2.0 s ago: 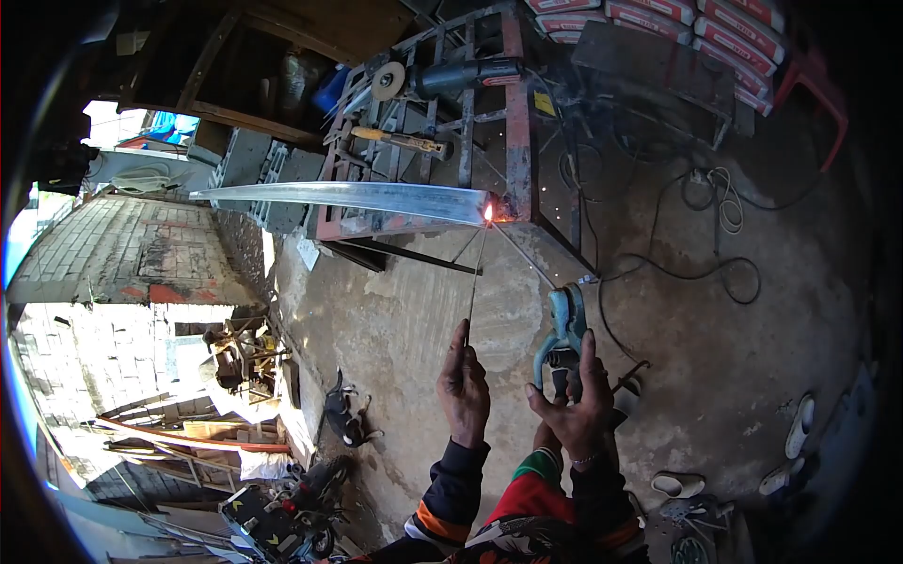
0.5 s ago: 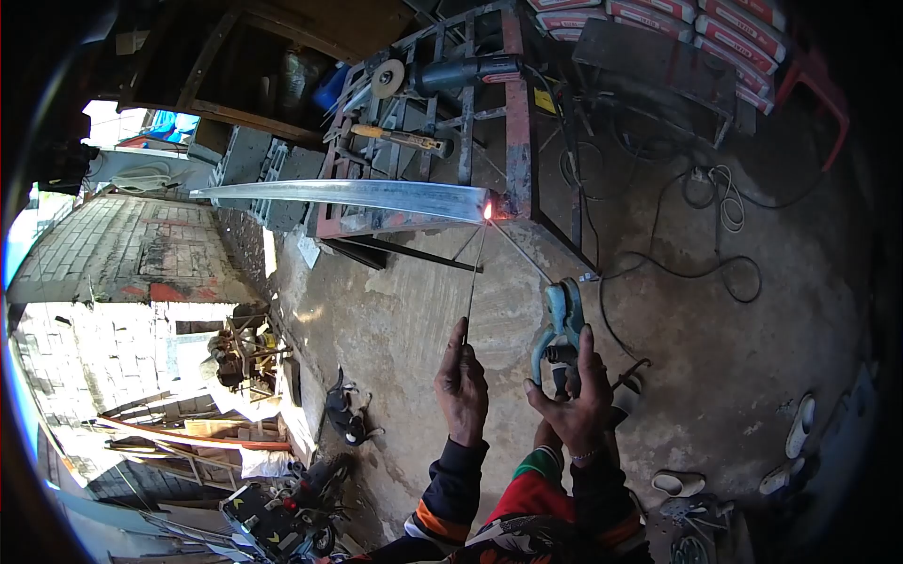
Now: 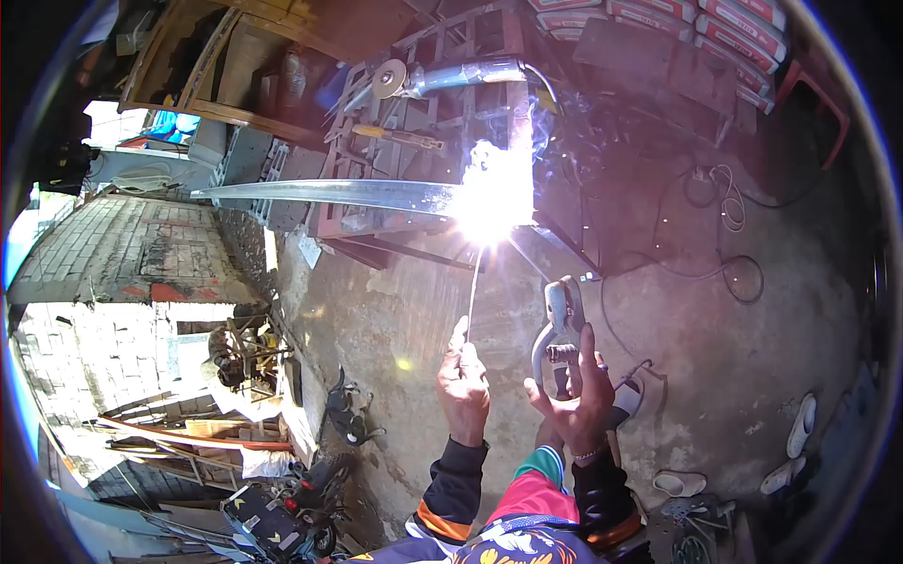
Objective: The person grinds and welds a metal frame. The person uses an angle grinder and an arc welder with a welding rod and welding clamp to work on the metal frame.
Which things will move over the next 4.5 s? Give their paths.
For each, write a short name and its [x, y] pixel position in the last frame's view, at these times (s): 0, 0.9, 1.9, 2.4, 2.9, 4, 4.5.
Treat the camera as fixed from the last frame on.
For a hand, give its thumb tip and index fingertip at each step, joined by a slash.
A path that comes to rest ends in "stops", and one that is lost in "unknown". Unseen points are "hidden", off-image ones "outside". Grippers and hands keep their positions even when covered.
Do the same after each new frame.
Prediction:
teal welding clamp with electrode: [562, 334] [562, 335] [564, 335] [562, 335] [580, 339] [667, 372] [654, 374]
thin welding filler rod: [474, 278] [476, 274] [476, 275] [477, 275] [449, 281] hidden hidden
left hand: [469, 347]/[462, 322] [468, 349]/[462, 322] [469, 346]/[459, 320] [469, 347]/[462, 321] [448, 356]/[439, 332] [363, 209]/[360, 175] [355, 200]/[364, 176]
right hand: [531, 391]/[585, 328] [529, 388]/[584, 326] [532, 389]/[587, 327] [529, 387]/[584, 326] [541, 389]/[603, 327] [623, 400]/[686, 377] [612, 403]/[669, 381]

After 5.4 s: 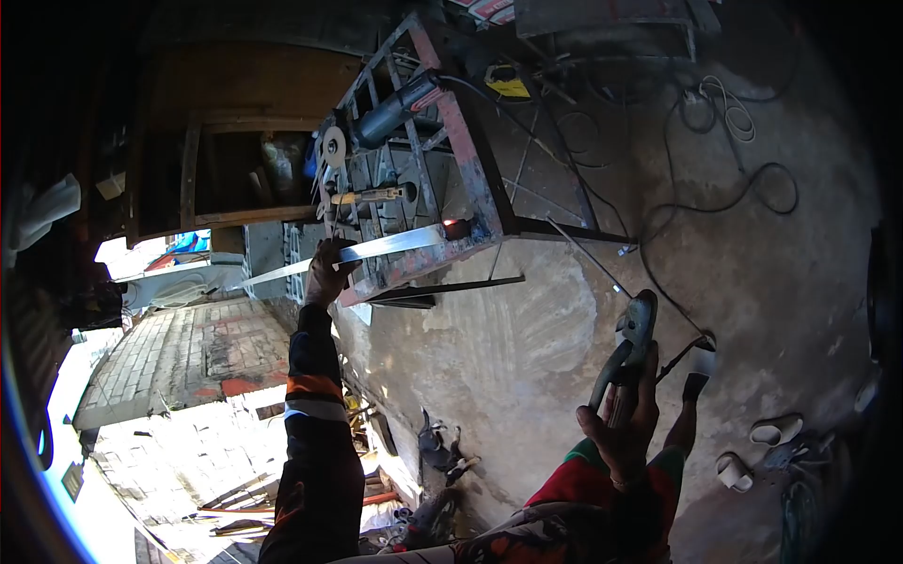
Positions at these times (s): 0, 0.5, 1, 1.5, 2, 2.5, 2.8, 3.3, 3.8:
teal welding clamp with electrode: [629, 351] [572, 352] [571, 359] [594, 355] [601, 344] [594, 335] [590, 340] [618, 341] [726, 357]
left hand: [358, 263]/[350, 245] [358, 272]/[355, 247] [367, 280]/[360, 253] [353, 265]/[344, 241] [358, 262]/[343, 244] [356, 262]/[349, 251] [352, 270]/[351, 254] [357, 265]/[355, 250] [371, 274]/[362, 253]
right hand: [576, 412]/[649, 343] [526, 413]/[597, 343] [525, 417]/[593, 351] [542, 419]/[618, 353] [546, 411]/[623, 341] [538, 408]/[614, 336] [537, 411]/[612, 341] [556, 401]/[646, 330] [706, 388]/[718, 332]

